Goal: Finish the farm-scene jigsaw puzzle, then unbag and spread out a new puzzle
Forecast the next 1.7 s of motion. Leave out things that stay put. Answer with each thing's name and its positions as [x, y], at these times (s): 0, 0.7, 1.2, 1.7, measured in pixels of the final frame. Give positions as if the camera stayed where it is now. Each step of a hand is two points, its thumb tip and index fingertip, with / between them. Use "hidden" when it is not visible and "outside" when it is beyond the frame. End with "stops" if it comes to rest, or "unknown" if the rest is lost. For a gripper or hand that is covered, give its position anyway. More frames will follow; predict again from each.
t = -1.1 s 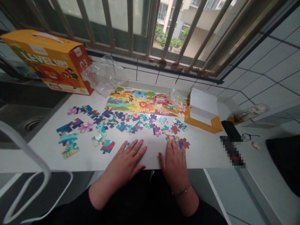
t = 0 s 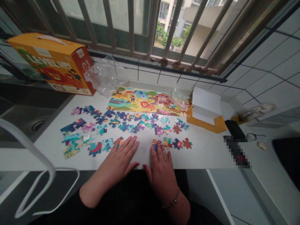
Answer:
red-brown puzzle piece: [187, 143] [199, 144] stops
blue patterned puzzle piece: [184, 126] [184, 126] [188, 128] [191, 132]
left hand: [137, 161]/[140, 144] [138, 158]/[139, 142] [139, 160]/[140, 142] [132, 156]/[133, 142]
right hand: [147, 164]/[151, 147] [184, 149]/[188, 141] [179, 134]/[184, 127] [153, 156]/[154, 141]

